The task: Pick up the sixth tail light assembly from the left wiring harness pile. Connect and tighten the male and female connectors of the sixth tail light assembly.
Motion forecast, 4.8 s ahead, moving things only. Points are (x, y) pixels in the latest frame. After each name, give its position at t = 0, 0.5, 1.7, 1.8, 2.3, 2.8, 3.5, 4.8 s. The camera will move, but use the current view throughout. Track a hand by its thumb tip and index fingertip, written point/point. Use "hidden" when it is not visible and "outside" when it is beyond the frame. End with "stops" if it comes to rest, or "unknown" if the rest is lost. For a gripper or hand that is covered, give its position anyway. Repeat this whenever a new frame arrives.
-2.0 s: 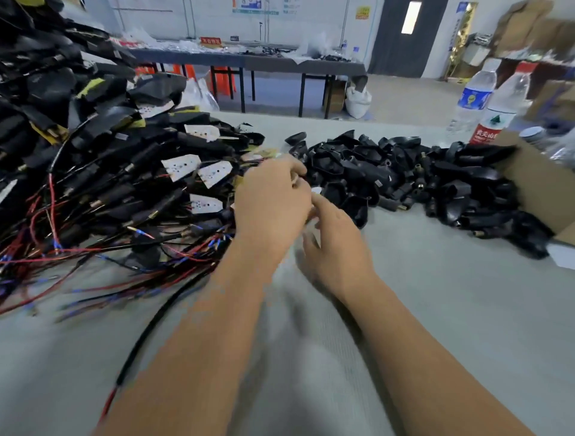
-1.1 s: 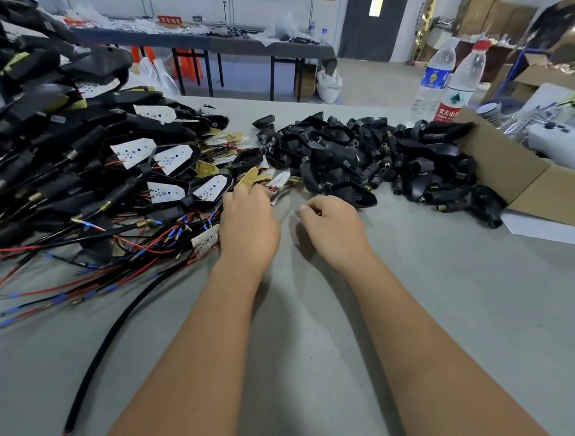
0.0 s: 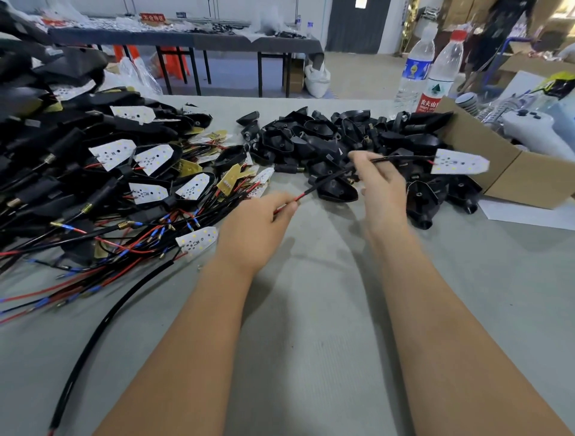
white LED board with black cable: (456, 163) (450, 194) (444, 183) (432, 172) (452, 244) (493, 251) (455, 272) (406, 241)
black plastic light housing: (335, 189) (305, 189) (303, 236) (305, 238) (306, 238) (304, 236) (286, 175) (280, 180)
left hand: (292, 200)/(296, 204) (287, 207)/(291, 209) (301, 214)/(313, 191) (300, 214)/(314, 208) (281, 191)/(294, 189) (285, 229)/(298, 209) (273, 191)/(275, 178) (228, 171)/(244, 159)
right hand: (355, 155)/(350, 157) (331, 166)/(315, 186) (317, 164)/(306, 197) (313, 162)/(303, 196) (300, 185)/(297, 186) (350, 163)/(343, 164) (313, 169)/(310, 165) (322, 170)/(316, 175)

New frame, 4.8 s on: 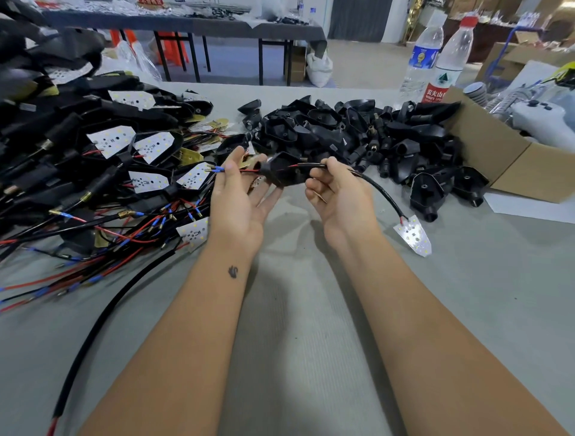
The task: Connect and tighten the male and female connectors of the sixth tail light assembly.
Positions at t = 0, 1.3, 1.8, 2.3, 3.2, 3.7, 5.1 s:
white LED board with black cable: (411, 234) (403, 160) (340, 171) (295, 178) (307, 250) (313, 282) (312, 336)
black plastic light housing: (284, 169) (291, 173) (273, 162) (279, 173) (304, 254) (303, 280) (291, 317)
left hand: (230, 159)/(247, 148) (258, 162)/(281, 158) (240, 160)/(253, 151) (251, 161)/(272, 161) (312, 189)/(303, 217) (213, 154)/(234, 146) (264, 179)/(279, 164)
right hand: (326, 160)/(320, 165) (306, 159)/(303, 164) (332, 166)/(327, 159) (306, 180)/(312, 171) (298, 174)/(294, 183) (272, 211)/(273, 216) (350, 166)/(352, 157)

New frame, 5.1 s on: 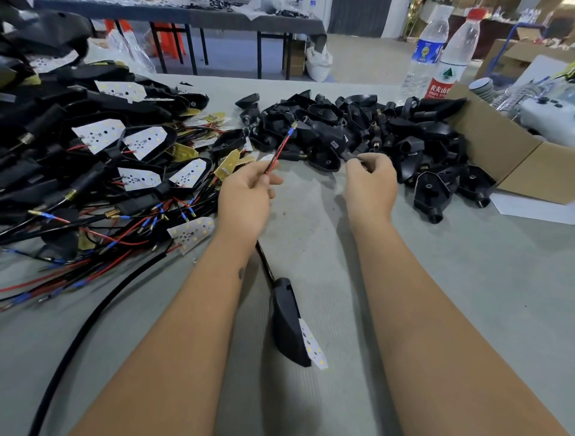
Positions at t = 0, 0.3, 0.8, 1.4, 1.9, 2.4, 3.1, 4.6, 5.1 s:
white LED board with black cable: (312, 343) (318, 348) (313, 348) (308, 349) (297, 355) (286, 368) (259, 372) (267, 365) (265, 370)
black plastic light housing: (289, 324) (293, 325) (288, 330) (286, 331) (275, 340) (269, 350) (244, 349) (257, 351) (255, 355)
black connector stem with brass tip: (361, 163) (314, 170) (323, 162) (340, 162) (294, 175) (296, 169) (302, 178) (307, 172) (308, 174)
left hand: (262, 178)/(278, 162) (276, 171)/(286, 168) (288, 173)/(287, 186) (289, 184)/(293, 191) (273, 170)/(284, 177) (276, 169)/(287, 176) (240, 154)/(244, 137) (269, 178)/(279, 181) (274, 181)/(283, 186)
right hand: (353, 164)/(355, 155) (319, 162)/(313, 169) (337, 150)/(322, 148) (356, 151)/(340, 149) (299, 170)/(296, 163) (308, 165)/(311, 158) (317, 173)/(324, 171) (322, 170)/(331, 169) (322, 171)/(330, 174)

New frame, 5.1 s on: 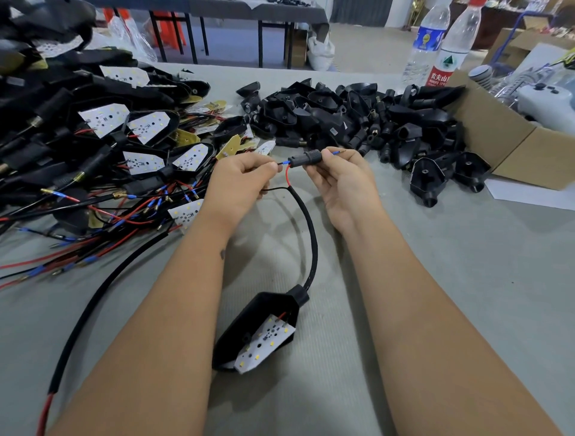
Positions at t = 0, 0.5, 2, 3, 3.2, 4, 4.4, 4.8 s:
white LED board with black cable: (265, 343) (265, 347) (273, 345) (275, 329) (261, 326) (264, 294) (258, 296) (258, 229)
black plastic light housing: (255, 329) (257, 331) (268, 325) (260, 306) (254, 304) (246, 277) (243, 280) (251, 234)
black connector stem with brass tip: (306, 158) (306, 160) (324, 155) (302, 158) (306, 155) (305, 165) (305, 166) (294, 173)
left hand: (274, 165)/(283, 169) (275, 168)/(283, 171) (281, 168)/(289, 167) (276, 163)/(285, 156) (277, 168)/(286, 159) (278, 160)/(289, 166) (298, 170)/(305, 188) (286, 173)/(295, 194)
right hand: (320, 156)/(328, 158) (319, 157)/(326, 157) (306, 153)/(318, 148) (288, 157)/(290, 156) (295, 152)/(298, 153) (292, 159)/(300, 166) (326, 139)/(306, 153) (373, 139)/(358, 136)

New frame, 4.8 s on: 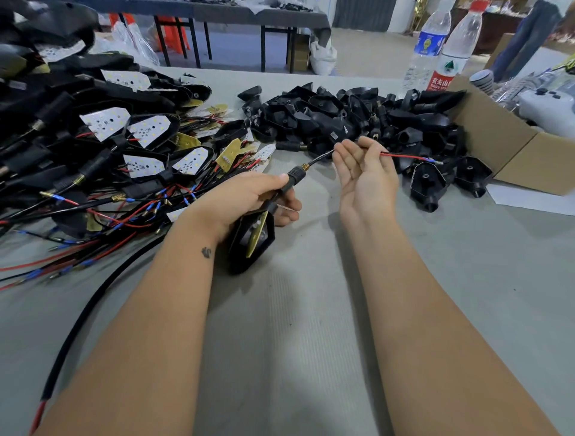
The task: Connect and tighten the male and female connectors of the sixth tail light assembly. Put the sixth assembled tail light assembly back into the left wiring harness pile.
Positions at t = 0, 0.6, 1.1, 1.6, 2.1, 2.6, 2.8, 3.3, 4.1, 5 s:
white LED board with black cable: (257, 233) (267, 235) (265, 214) (285, 177) (283, 176) (278, 157) (279, 165) (252, 149) (194, 110) (166, 133)
black plastic light housing: (250, 237) (261, 234) (263, 216) (288, 176) (285, 178) (285, 164) (282, 160) (249, 147) (188, 108) (163, 133)
black connector stem with brass tip: (294, 177) (291, 171) (304, 162) (343, 152) (335, 149) (338, 153) (337, 154) (315, 152) (258, 131) (169, 165)
left hand: (286, 177)/(294, 198) (252, 147)/(274, 163) (245, 154)/(257, 157) (273, 178)/(275, 181) (265, 177)/(264, 194) (263, 154)/(276, 163) (268, 161)/(270, 171) (243, 144)/(209, 147) (173, 94)/(169, 96) (176, 109)/(192, 104)
right hand: (372, 144)/(358, 140) (275, 173)/(271, 166) (284, 171)/(290, 156) (319, 152)/(338, 142) (308, 160)/(333, 138) (358, 140)/(334, 143) (357, 138)/(330, 142) (350, 141)/(346, 150) (306, 139)/(299, 135) (226, 157)/(215, 162)

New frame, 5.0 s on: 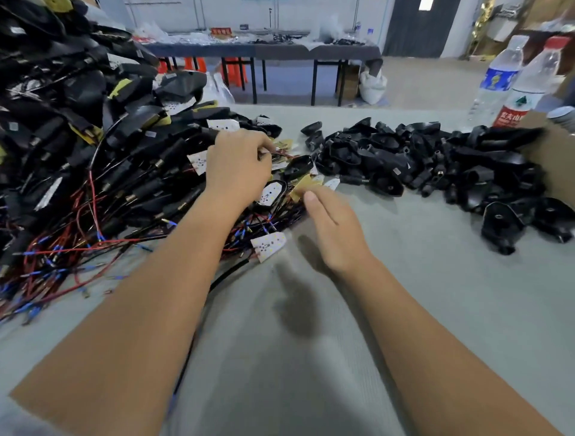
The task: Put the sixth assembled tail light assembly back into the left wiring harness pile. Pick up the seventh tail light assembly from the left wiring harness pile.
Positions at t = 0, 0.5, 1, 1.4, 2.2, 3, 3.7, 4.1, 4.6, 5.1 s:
white LED board with black cable: (255, 172) (242, 181) stops
black plastic light housing: (253, 173) (241, 183) stops
black connector stem with brass tip: (253, 198) (214, 212) stops
white LED board with black cable: hidden hidden (501, 185) (497, 212) outside outside outside outside outside outside
black plastic light housing: (501, 226) (501, 226) (501, 226) (501, 226) (435, 218) (414, 215) (376, 250) (379, 246) (354, 209) (366, 195)
left hand: (263, 151)/(275, 146) (346, 190)/(357, 186) (343, 194)/(346, 194) (348, 216)/(354, 189) (342, 210)/(348, 214) (364, 223)/(371, 221) (369, 211)/(359, 195) (400, 253)/(378, 227) (351, 223)/(352, 213) (351, 215)/(347, 189)
right hand: (306, 194)/(293, 197) (346, 216)/(342, 208) (436, 185)/(447, 174) (372, 189)/(358, 198) (464, 198)/(447, 215) (439, 180)/(415, 192) (381, 195)/(373, 209) (399, 200)/(403, 200) (379, 213)/(387, 209) (370, 209)/(381, 206)

